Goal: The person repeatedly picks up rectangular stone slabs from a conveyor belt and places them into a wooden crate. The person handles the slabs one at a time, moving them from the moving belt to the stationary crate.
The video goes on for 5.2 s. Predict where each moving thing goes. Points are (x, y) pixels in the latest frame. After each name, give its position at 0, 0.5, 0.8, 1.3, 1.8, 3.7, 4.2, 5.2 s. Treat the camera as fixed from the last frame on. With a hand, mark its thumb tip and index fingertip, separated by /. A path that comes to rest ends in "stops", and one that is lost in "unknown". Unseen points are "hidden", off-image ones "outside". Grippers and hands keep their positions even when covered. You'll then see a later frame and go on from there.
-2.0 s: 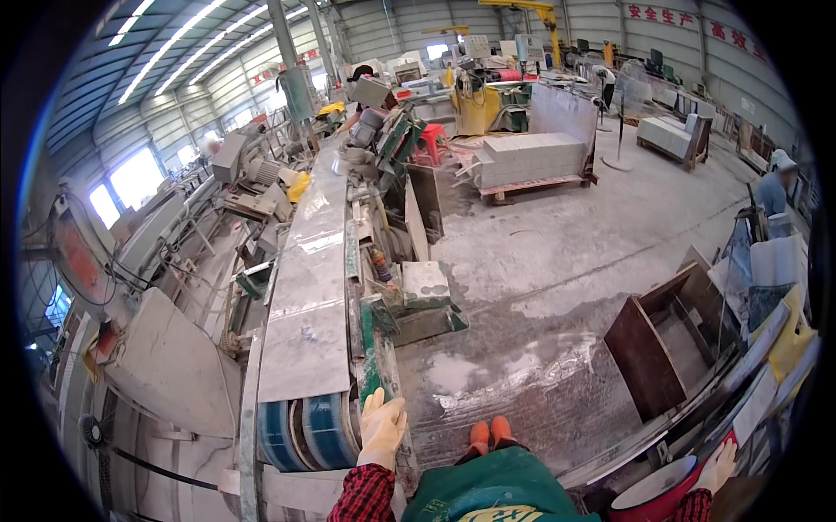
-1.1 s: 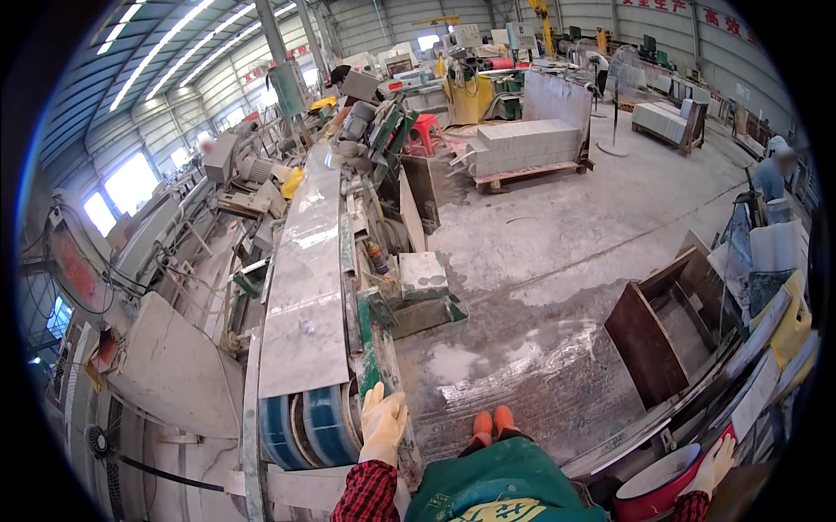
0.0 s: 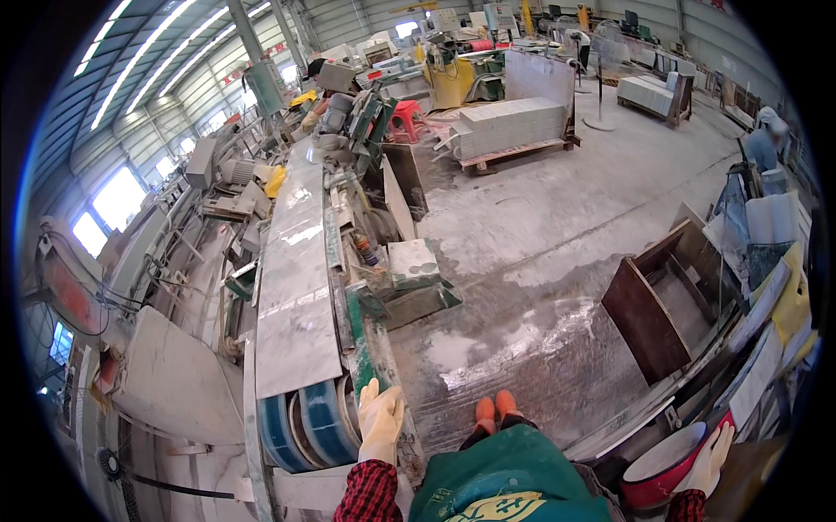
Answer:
rectangular grey-white marble slab: (756, 378) (756, 378) (756, 378) (756, 378) (761, 380) (300, 413) (299, 391) (302, 387)
left hand: (397, 402)/(397, 390) (399, 402)/(397, 388) (397, 403)/(396, 391) (390, 399)/(387, 387) (392, 396)/(390, 385) (299, 424)/(298, 414) (299, 397)/(298, 393) (299, 389)/(302, 384)
right hand: (718, 434)/(728, 426) (715, 439)/(726, 430) (713, 440)/(724, 431) (709, 432)/(717, 426) (724, 404)/(738, 407) (434, 415)/(414, 388) (614, 392)/(615, 366) (606, 401)/(607, 380)

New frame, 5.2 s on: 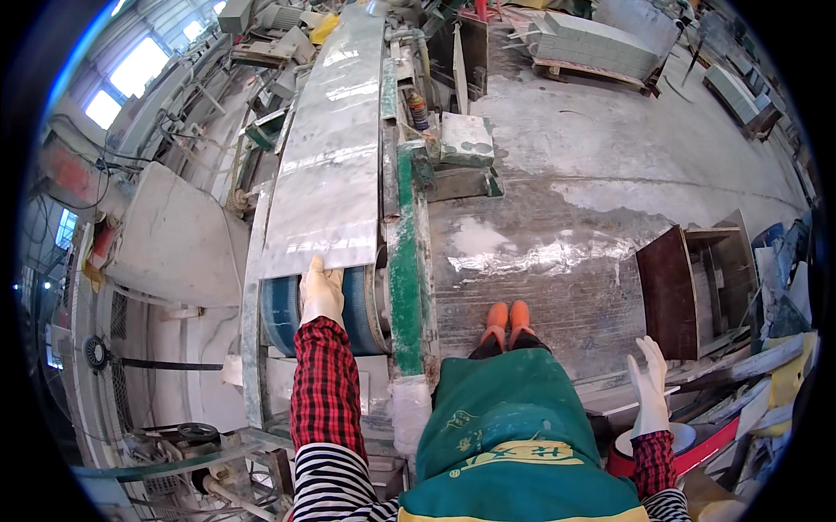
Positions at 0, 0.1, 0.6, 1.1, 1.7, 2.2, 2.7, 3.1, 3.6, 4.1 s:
rectangular grey-white marble slab: (320, 254) (317, 256) (321, 254) (319, 254) (322, 236) stops
left hand: (316, 257)/(320, 251) (314, 257)/(321, 251) (321, 255)/(324, 274) (319, 282)/(317, 281) (435, 287)/(431, 261) (433, 286)/(435, 271) (421, 281)/(423, 261) (422, 282)/(424, 260) (428, 281)/(424, 264) (436, 283)/(440, 274)
right hand: (632, 361)/(640, 340) (629, 359)/(638, 339) (630, 362)/(638, 345) (701, 384)/(711, 374) (720, 423)/(730, 421) (717, 424)/(728, 423) (715, 427)/(726, 425) (713, 427)/(724, 426) (709, 431)/(720, 431) (705, 434)/(717, 433)

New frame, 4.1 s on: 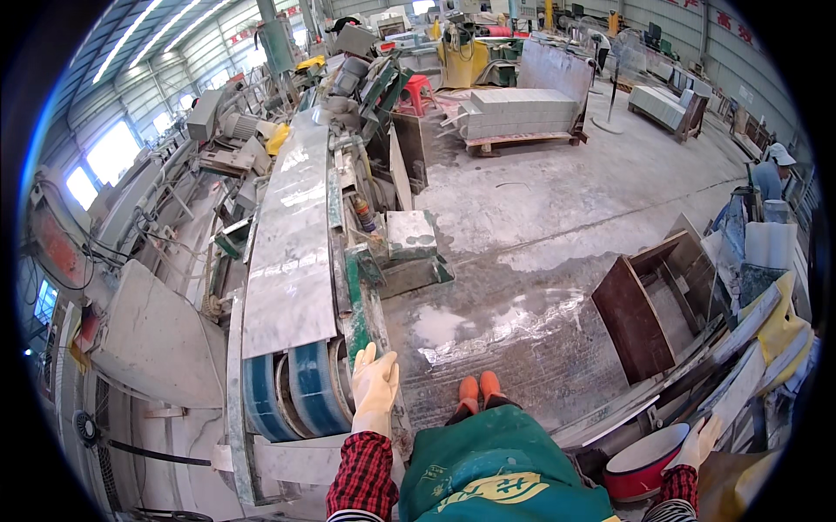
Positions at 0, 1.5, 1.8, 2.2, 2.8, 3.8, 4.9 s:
rectangular grey-white marble slab: (739, 388) (731, 398) (728, 403) (731, 397) (733, 392) (509, 316) (289, 349)
left hand: (392, 364)/(393, 356) (382, 362)/(368, 348) (388, 371)/(392, 359) (391, 367)/(390, 354) (390, 363)/(370, 347) (483, 358)/(486, 336) (288, 356)/(296, 351)
right hand: (705, 422)/(718, 415) (692, 433)/(709, 425) (688, 435)/(705, 428) (706, 424)/(726, 419) (702, 420)/(723, 418) (542, 389)/(540, 335) (631, 385)/(635, 363)

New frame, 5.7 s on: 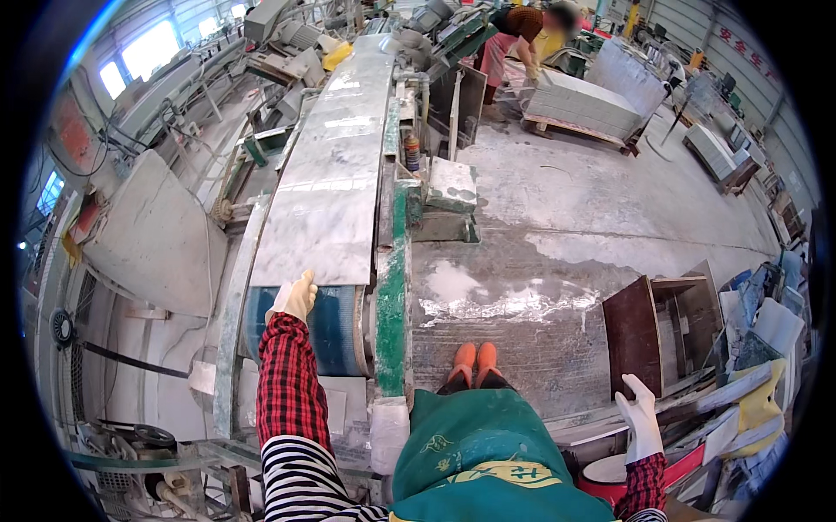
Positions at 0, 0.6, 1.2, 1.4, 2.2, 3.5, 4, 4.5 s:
rectangular grey-white marble slab: (313, 268) (319, 263) (322, 247) stops
left hand: (310, 269)/(314, 285) (329, 278)/(332, 277) (408, 317)/(412, 302) (407, 317)/(411, 302) (404, 315)/(411, 302) (414, 320)/(416, 311) (418, 309)/(386, 279) (411, 313)/(409, 297)
right hand: (618, 397)/(626, 378) (693, 433)/(700, 430) (691, 448)/(700, 450) (700, 446)/(696, 454) (694, 447)/(705, 446) (686, 452)/(696, 452) (681, 456)/(693, 456) (679, 456)/(691, 456)

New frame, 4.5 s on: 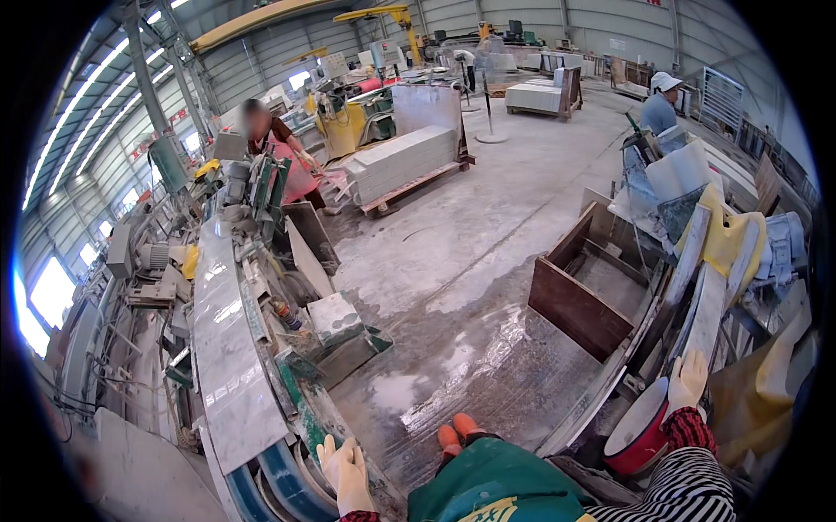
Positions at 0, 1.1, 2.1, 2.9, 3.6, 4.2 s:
rectangular grey-white marble slab: (704, 320) (702, 327) (690, 348) (333, 446) (260, 461) (258, 458)
left hand: (347, 450)/(337, 441) (354, 452)/(343, 440) (358, 450)/(343, 437) (346, 455)/(331, 437) (261, 471)/(260, 467) (256, 466)/(261, 459)
right hand: (682, 359)/(693, 347) (681, 367)/(690, 359) (667, 381)/(697, 357) (410, 460)/(367, 436) (552, 385)/(547, 363) (538, 405)/(529, 385)

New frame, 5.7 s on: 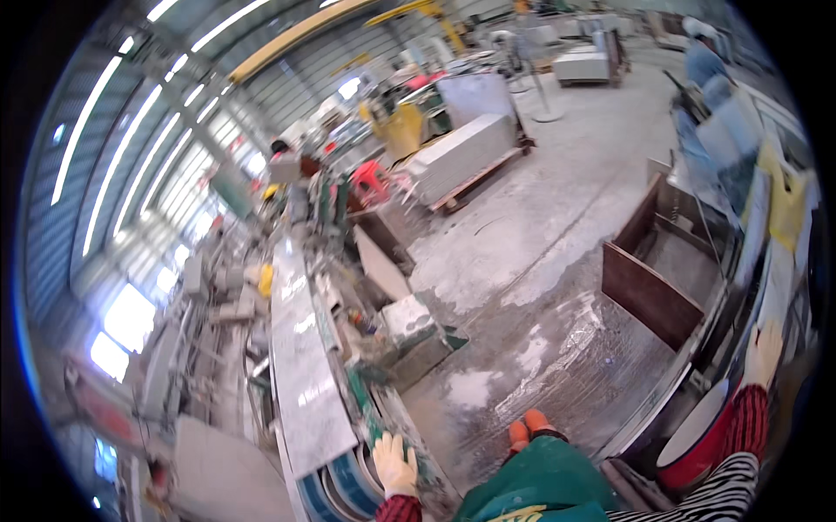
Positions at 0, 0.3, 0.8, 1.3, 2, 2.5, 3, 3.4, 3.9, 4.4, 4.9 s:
rectangular grey-white marble slab: (777, 290) (777, 290) (777, 290) (777, 290) (777, 290) (777, 290) (777, 290) (776, 301) (768, 338) (745, 291) (400, 439)
left hand: (413, 452)/(400, 440) (414, 449)/(404, 436) (413, 450)/(404, 438) (414, 451)/(404, 439) (415, 451)/(406, 439) (415, 450)/(408, 439) (411, 449)/(403, 438) (415, 450)/(414, 440) (413, 449)/(395, 436) (416, 433)/(409, 424) (399, 460)/(396, 446)
right hand: (760, 330)/(771, 320) (770, 316)/(775, 320) (766, 324)/(775, 314) (764, 327)/(773, 319) (758, 335)/(771, 325) (757, 341)/(771, 331) (752, 347)/(768, 335) (755, 352)/(765, 344) (731, 385)/(765, 362) (717, 362)/(732, 324) (460, 468)/(415, 450)

